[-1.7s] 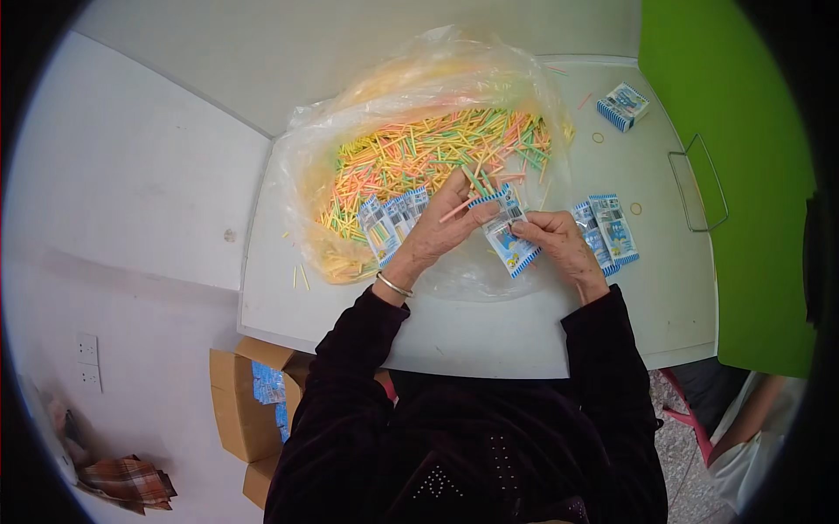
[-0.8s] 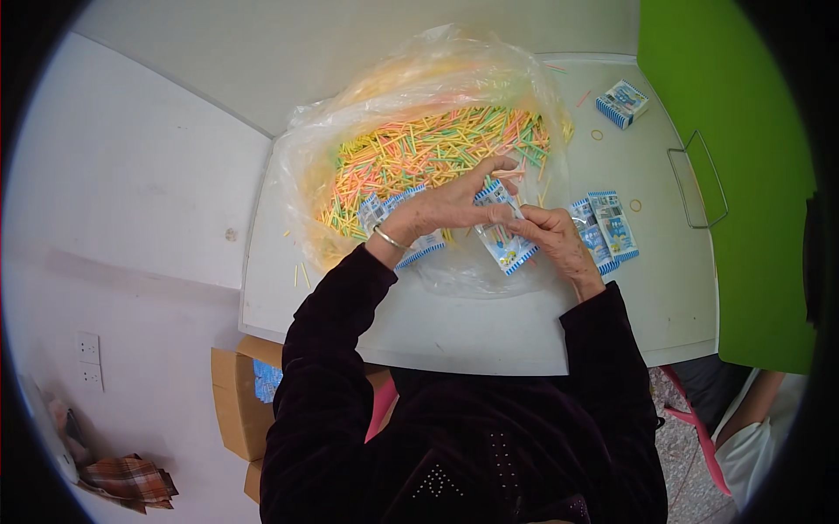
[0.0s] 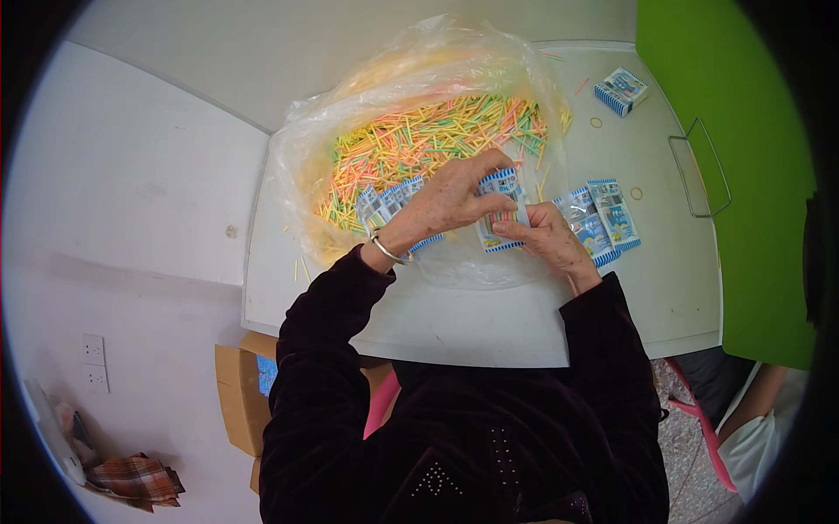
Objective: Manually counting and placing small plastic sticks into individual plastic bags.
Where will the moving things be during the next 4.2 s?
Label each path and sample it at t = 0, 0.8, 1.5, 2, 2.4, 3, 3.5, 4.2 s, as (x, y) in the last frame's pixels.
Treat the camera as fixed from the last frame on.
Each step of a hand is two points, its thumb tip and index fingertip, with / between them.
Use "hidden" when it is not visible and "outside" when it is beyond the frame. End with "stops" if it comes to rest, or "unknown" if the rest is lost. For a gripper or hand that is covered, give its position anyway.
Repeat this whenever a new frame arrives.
blue-striped plastic packet: (501, 211) (379, 229) (372, 221) stops
blue-striped plastic packet: (585, 225) (585, 225) (585, 231) (524, 217) (505, 231) (480, 254) stops
left hand: (509, 204)/(505, 168) (384, 213)/(378, 181) (466, 198)/(458, 163) (526, 212)/(523, 203) (497, 213)/(498, 202) (477, 180)/(478, 144) (465, 172)/(467, 156) (484, 170)/(488, 160)
right hand: (498, 224)/(491, 225) (610, 215)/(625, 206) (626, 205)/(638, 199) (533, 219)/(536, 212) (514, 227)/(523, 235) (491, 255)/(505, 258) stops

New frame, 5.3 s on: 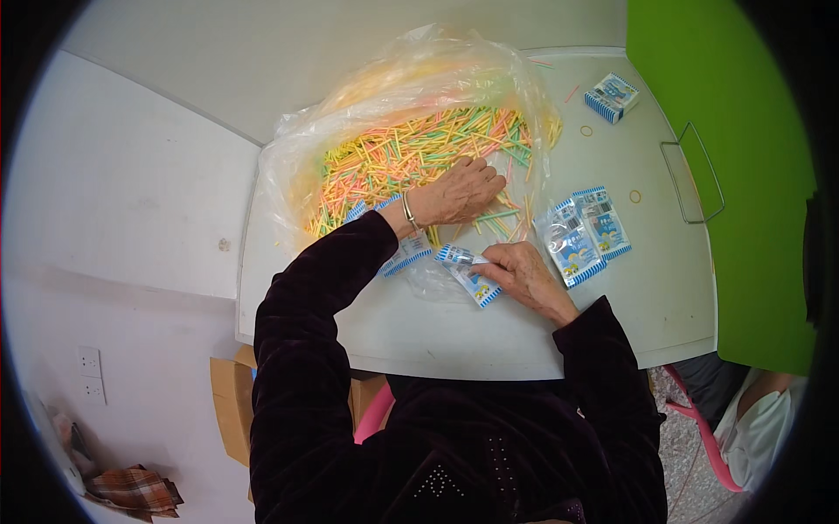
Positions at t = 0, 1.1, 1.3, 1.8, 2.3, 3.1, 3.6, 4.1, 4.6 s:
blue-striped plastic packet: (471, 275) (506, 173) (502, 171) (476, 209) (483, 235) (483, 243) (482, 242) (479, 231) (474, 244)
bunch of colored plastic sticks: hidden (478, 192) (477, 191) (412, 156) (440, 173) (452, 200) (478, 225) (479, 241) (477, 252)
left hand: (483, 205)/(491, 191) (473, 164)/(486, 158) (466, 169)/(478, 168) (397, 133)/(424, 138) (427, 147)/(466, 157) (465, 197)/(486, 196) (475, 213)/(479, 183) (467, 216)/(468, 192) (479, 225)/(480, 197)
right hand: (476, 269)/(495, 271) (502, 176)/(489, 165) (505, 172)/(486, 163) (494, 204)/(485, 207) (496, 233)/(488, 242) (492, 240)/(489, 248) (494, 231)/(483, 234) (492, 229)/(478, 221) (481, 248)/(474, 248)

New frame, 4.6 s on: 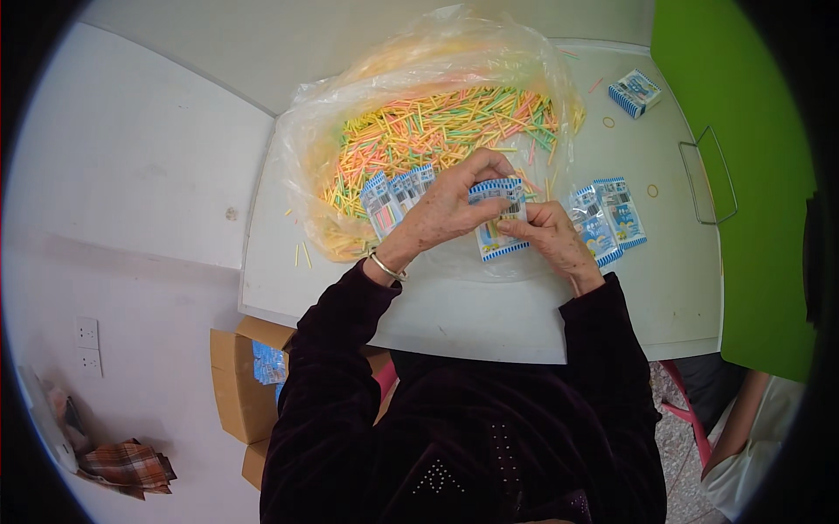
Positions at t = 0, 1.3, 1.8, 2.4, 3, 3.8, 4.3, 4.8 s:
blue-striped plastic packet: (499, 220) (376, 223) stops
blue-striped plastic packet: (594, 227) (552, 200) (508, 230) (487, 230) (486, 233) (524, 179) (528, 157) (531, 161)
bunch of colored plastic sticks: hidden hidden hidden hidden hidden (458, 127) (498, 193) (503, 199)
left hand: (503, 202)/(507, 175) (504, 196)/(502, 165) (500, 203)/(499, 198) (475, 137)/(467, 126) (464, 123)/(463, 105) (454, 96)/(460, 102) (496, 160)/(508, 152) (501, 165)/(508, 154)
right hand: (503, 226)/(495, 226) (585, 204)/(590, 193) (512, 219)/(515, 219) (503, 222)/(514, 232) (498, 228)/(515, 237) (527, 180)/(515, 180) (533, 161)/(519, 151) (538, 165)/(527, 154)

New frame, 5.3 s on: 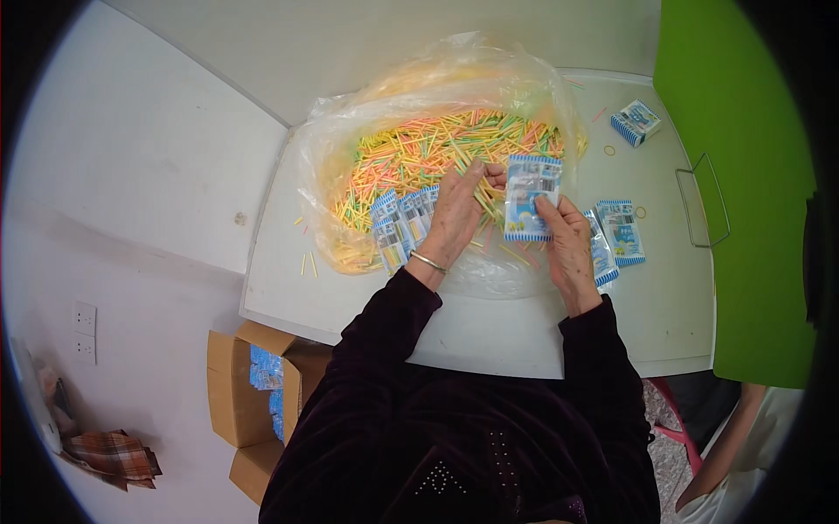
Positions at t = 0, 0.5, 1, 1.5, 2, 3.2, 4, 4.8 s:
blue-striped plastic packet: (531, 198) (521, 228) (516, 237) (512, 249) (514, 240) (513, 231) (512, 222) (504, 243)
bunch of colored plastic sticks: (481, 187) (459, 166) (475, 172) (472, 191) (497, 195) (512, 234) (510, 231) (503, 250)
left hand: (476, 157)/(493, 165) (449, 137)/(468, 145) (473, 149)/(501, 164) (473, 172)/(502, 186) (482, 177)/(506, 184) (504, 196)/(504, 193) (503, 199)/(501, 186) (513, 226)/(514, 206)
right hand: (544, 198)/(533, 193) (529, 221)/(524, 233) (524, 234)/(514, 242) (521, 242)/(511, 249) (522, 234)/(513, 240) (522, 228)/(515, 231) (521, 226)/(512, 216) (504, 250)/(496, 251)

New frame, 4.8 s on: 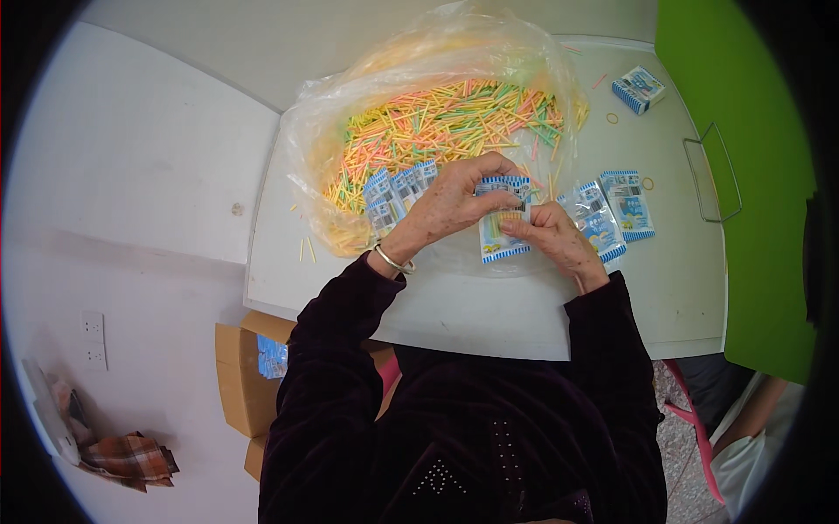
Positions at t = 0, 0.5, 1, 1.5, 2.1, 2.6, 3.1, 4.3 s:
blue-striped plastic packet: (503, 219) (380, 239) (388, 216) hidden hidden hidden hidden hidden
stack of filled blue packets: (400, 195) (400, 195) (400, 195) (385, 213) (383, 217) (383, 215) (390, 225) (207, 304)
bunch of colored plastic sticks: (502, 227) (381, 242) (390, 219) hidden hidden hidden hidden hidden
left hand: (511, 201)/(511, 179) (376, 222)/(375, 209) (376, 205)/(371, 194) (389, 200)/(381, 185) (380, 201)/(354, 183) (395, 213)/(402, 189) (444, 254)/(401, 192) (246, 290)/(225, 261)
right hand: (504, 227)/(495, 227) (506, 217)/(501, 204) (473, 205)/(478, 196) (399, 219)/(422, 185) (406, 211)/(426, 180) (424, 211)/(430, 176) (423, 243)/(427, 190) (460, 240)/(454, 189)

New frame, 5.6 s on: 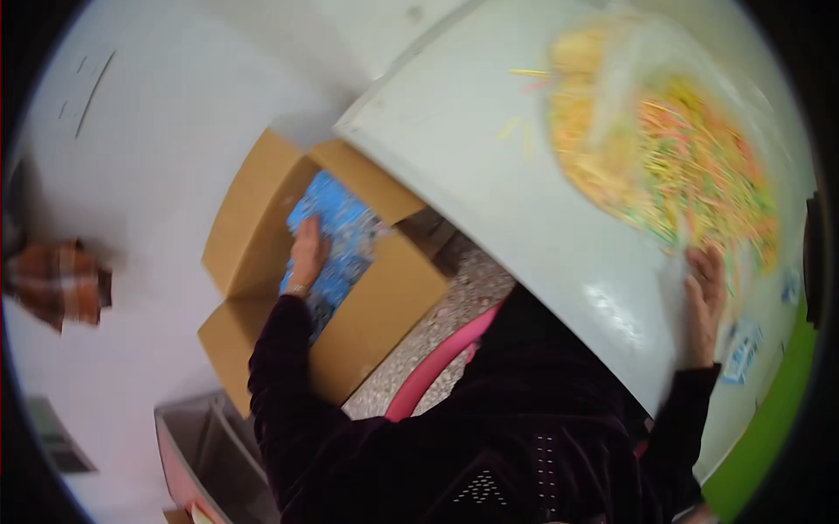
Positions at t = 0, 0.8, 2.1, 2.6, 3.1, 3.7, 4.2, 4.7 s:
blue-striped plastic packet: (738, 356) (729, 348) (713, 346) (701, 307) (696, 296) (665, 291) (697, 279) (747, 247)
left hand: (326, 241)/(316, 215) (337, 144)/(324, 106) (730, 325)/(732, 321) (714, 287)/(718, 284) (717, 271)/(719, 268) (716, 181)/(725, 168) (730, 178)/(730, 165) (741, 174)/(739, 182)
right hand: (689, 280)/(705, 243) (739, 355)/(747, 358) (733, 343)/(735, 337) (720, 308)/(717, 305) (711, 301)/(708, 301) (689, 302)/(690, 302) (713, 295)/(706, 301) (746, 251)/(742, 238)

